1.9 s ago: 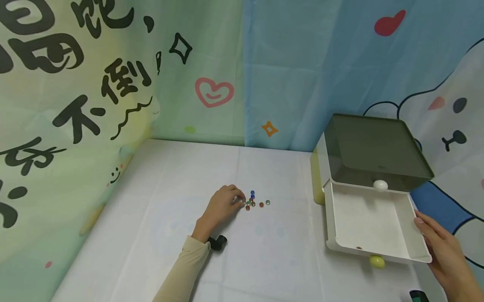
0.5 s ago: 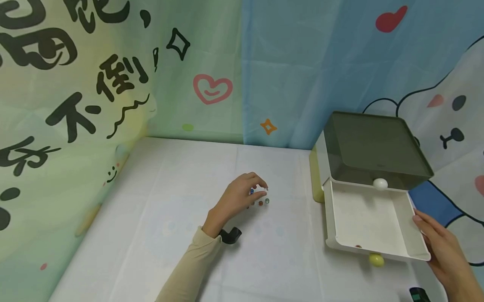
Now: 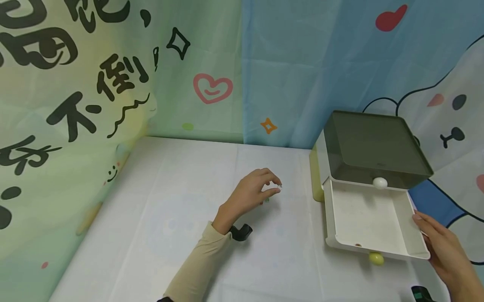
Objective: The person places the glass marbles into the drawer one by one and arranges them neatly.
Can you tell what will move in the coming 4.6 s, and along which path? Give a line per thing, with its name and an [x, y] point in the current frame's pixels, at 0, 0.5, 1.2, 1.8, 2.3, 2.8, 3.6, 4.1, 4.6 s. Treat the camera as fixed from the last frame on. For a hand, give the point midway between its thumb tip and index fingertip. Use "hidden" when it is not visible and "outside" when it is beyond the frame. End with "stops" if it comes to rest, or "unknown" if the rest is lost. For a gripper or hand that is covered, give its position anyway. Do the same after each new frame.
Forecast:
clear glass marble: [281, 187] [297, 186] [320, 186] [342, 198] [356, 209] [360, 217] hidden hidden hidden
left hand: [285, 188] [301, 187] [323, 187] [345, 199] [357, 210] [360, 218] [359, 208] stops

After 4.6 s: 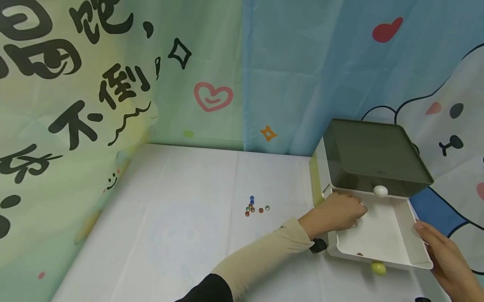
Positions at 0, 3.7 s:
left hand: [359, 215] [253, 210]

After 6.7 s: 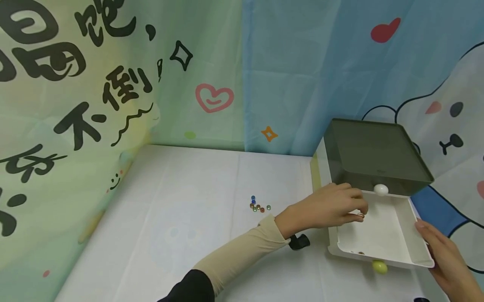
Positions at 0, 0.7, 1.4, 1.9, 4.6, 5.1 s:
red glass marble: [362, 216] [363, 215] hidden hidden [410, 262] [410, 262]
left hand: [364, 218] [365, 218] [362, 219] [359, 218] [324, 204] [297, 201]

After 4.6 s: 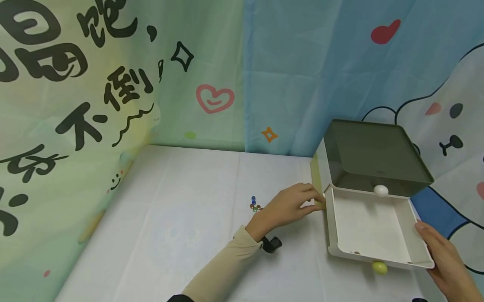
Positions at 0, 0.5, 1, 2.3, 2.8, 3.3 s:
left hand: [324, 205] [297, 201] [276, 199] [254, 201] [255, 200] [260, 200]

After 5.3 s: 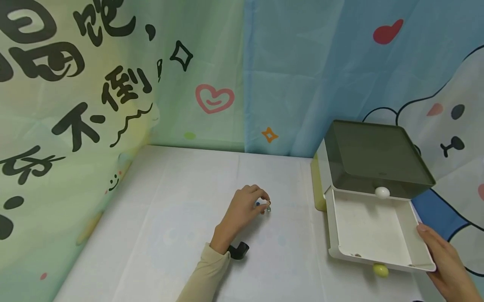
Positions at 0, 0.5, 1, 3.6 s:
amber red glass marble: [268, 204] [290, 205] [316, 211] hidden
left hand: [274, 202] [294, 205] [319, 210] [358, 223]

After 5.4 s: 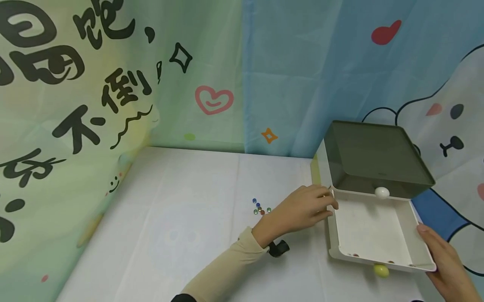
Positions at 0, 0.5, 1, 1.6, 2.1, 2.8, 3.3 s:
left hand: [336, 210] [313, 205] [292, 202] [274, 199] [263, 198] [260, 200] [259, 201]

